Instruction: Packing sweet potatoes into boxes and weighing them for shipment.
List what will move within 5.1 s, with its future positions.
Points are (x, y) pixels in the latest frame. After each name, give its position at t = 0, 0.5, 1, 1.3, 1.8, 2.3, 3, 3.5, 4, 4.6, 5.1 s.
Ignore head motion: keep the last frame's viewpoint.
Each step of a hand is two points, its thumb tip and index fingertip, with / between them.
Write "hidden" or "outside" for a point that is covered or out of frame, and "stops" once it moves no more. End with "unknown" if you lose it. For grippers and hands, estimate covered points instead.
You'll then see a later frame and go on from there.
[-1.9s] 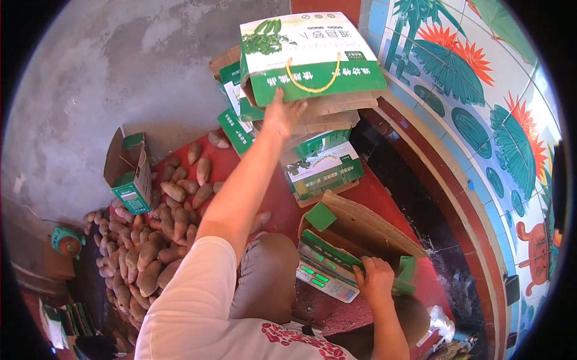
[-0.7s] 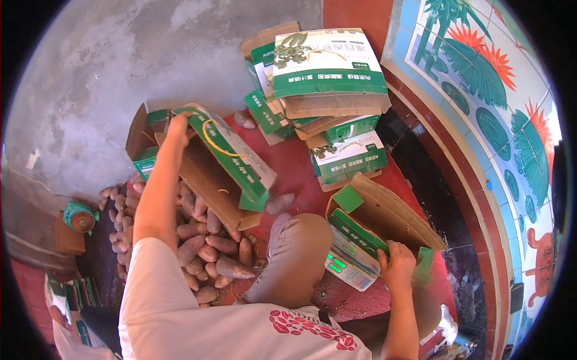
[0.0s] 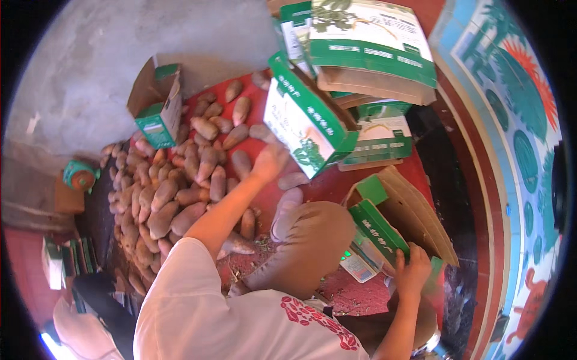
sweet potato: (293, 180) (293, 180) (293, 180) (293, 180) (293, 180) (299, 182) (301, 176) (306, 164) (421, 262) (390, 225) hidden
left hand: (289, 155)/(286, 149) (231, 237)/(230, 228) (252, 237)/(249, 223) (252, 259)/(257, 250) (237, 198)/(236, 187) (287, 197)/(283, 181) (291, 189)/(284, 174) (270, 165)/(274, 131) (403, 253)/(414, 217) (368, 236)/(371, 236) (365, 247)/(374, 242)
right hand: (402, 253)/(411, 246) (407, 253)/(419, 242) (391, 278)/(397, 271) (368, 285)/(372, 277) (362, 280)/(365, 275) (351, 286)/(354, 280) (345, 284)/(349, 283) (398, 283)/(414, 274) (404, 276)/(435, 251) (390, 236)/(400, 230) (375, 220)/(380, 211)

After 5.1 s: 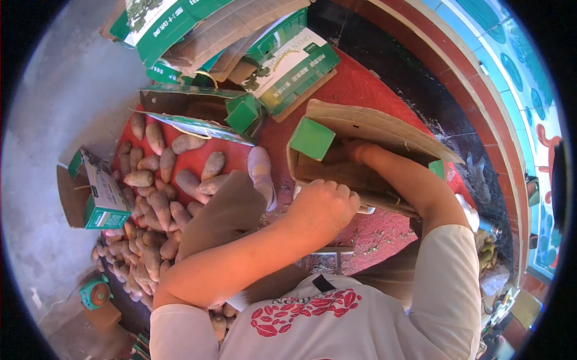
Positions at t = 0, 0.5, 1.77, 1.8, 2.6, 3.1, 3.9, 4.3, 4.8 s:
open green and white carton: (370, 160) (369, 160) (369, 169) (371, 169) (377, 168) (402, 195) (371, 164) (373, 168) (376, 158)
sweet potato: hidden hidden hidden hidden hidden (307, 174) (382, 167) (361, 163) hidden
left hand: (341, 210)/(347, 197) (346, 199)/(343, 184) (259, 234)/(251, 224) (260, 233)/(252, 223) (225, 216)/(219, 207) (285, 216)/(282, 158) (330, 197)/(333, 188) (331, 207)/(334, 205) (343, 189)/(341, 179)
right hand: (341, 156)/(341, 141) (376, 173)/(370, 159) (401, 196)/(412, 179) (405, 194)/(415, 178) (418, 181)/(426, 174) (401, 200)/(429, 166) (397, 177)/(403, 164) (375, 164)/(377, 157) (428, 174)/(426, 165)

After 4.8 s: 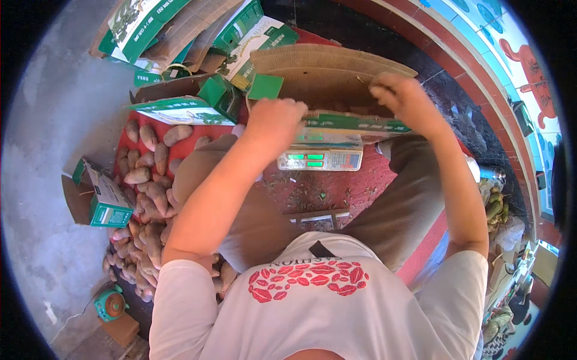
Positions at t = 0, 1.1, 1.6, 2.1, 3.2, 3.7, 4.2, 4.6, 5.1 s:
long reddish sweet potato: hidden hidden hidden hidden hidden hidden (211, 231) (206, 221) (142, 192)
left hand: (302, 125)/(298, 117) (289, 73)/(278, 71) (291, 74)/(280, 72) (215, 73)/(215, 67) (200, 223)/(189, 216) (213, 224)/(206, 221) (222, 236)/(212, 232) (204, 229)/(206, 228) (142, 213)/(149, 208)
right hand: (379, 92)/(378, 87) (460, 93)/(448, 92) unknown

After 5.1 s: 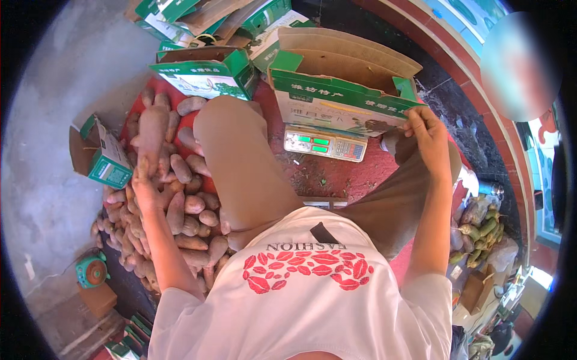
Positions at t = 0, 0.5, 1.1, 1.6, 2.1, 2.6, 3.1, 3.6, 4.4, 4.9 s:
long reddish sweet potato: (151, 135) (260, 32) (340, 84) (335, 89) stops
plump brown sweet potato: hidden hidden hidden hidden hidden (210, 218) (215, 218) (218, 223) (205, 192) (161, 167)
left hand: (146, 159)/(153, 158) (213, 55)/(209, 49) (329, 84)/(317, 71) (308, 55)/(305, 49) (193, 174)/(190, 173) (217, 221)/(205, 211) (215, 212)/(204, 211) (219, 220)/(210, 219) (196, 195)/(204, 190) (132, 182)/(150, 152)
right hand: (412, 115)/(407, 118) (395, 101)/(398, 83) (388, 127)/(384, 119) (389, 114)/(386, 110) (405, 105)/(409, 94) (412, 131)/(410, 133) (396, 130)/(396, 132) (384, 130)/(389, 134) (376, 131)/(379, 136) (375, 128)/(373, 133)

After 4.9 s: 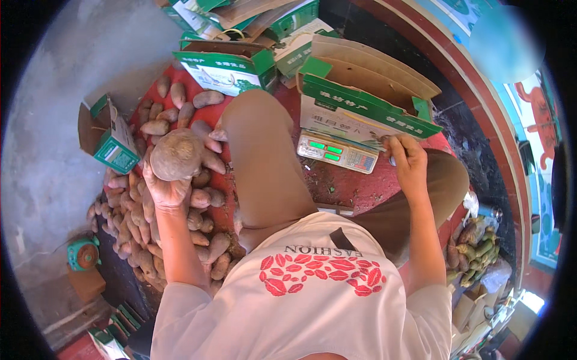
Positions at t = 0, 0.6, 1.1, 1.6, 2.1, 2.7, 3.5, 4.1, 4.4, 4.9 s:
plump brown sweet potato: (178, 155) (364, 145) (386, 157) (386, 107) hidden hidden hidden hidden hidden hidden
brown sweet potato: (233, 217) (233, 217) (233, 217) (233, 217) (233, 217) (233, 217) (233, 217) (237, 213) (241, 214) (203, 161)
left hand: (146, 166)/(168, 138) (349, 115)/(361, 123) (335, 109)/(344, 88) (330, 112)/(331, 112) (331, 111)/(334, 110) (331, 84)/(334, 67) (239, 207)/(234, 199) (251, 221)/(242, 204) (254, 221)/(247, 204) (201, 166)/(184, 156)
right hand: (394, 140)/(390, 145) (386, 160)/(381, 129) (400, 167)/(404, 142) (393, 108)/(403, 94) (360, 96)/(362, 92) (441, 160)/(432, 160) (388, 178)/(380, 176) (396, 170)/(388, 170) (397, 170)/(390, 169) (386, 166)/(379, 165)

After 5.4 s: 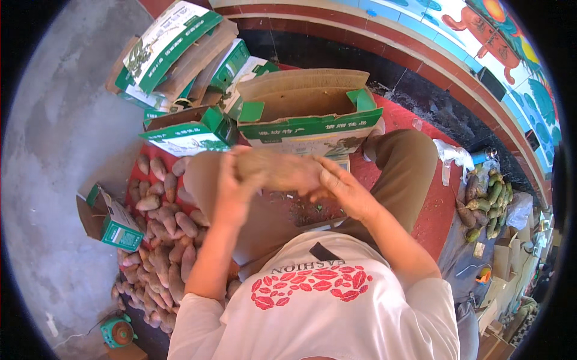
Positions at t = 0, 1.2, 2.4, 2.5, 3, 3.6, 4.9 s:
large purplish sweet potato: (188, 263) (188, 263) (196, 257) (195, 256) (158, 227) (283, 180) (340, 88)
left hand: (259, 174)/(247, 153) (187, 226)/(188, 224) (205, 262)/(198, 266) (203, 260)/(204, 264) (152, 240)/(162, 228) (278, 190)/(282, 167) (267, 146)/(270, 140)
right hand: (324, 172)/(312, 162) (333, 102)/(336, 99) (339, 166)/(337, 159) (340, 165)/(338, 159) (333, 160)/(332, 155) (319, 155)/(309, 153) (369, 85)/(371, 76)

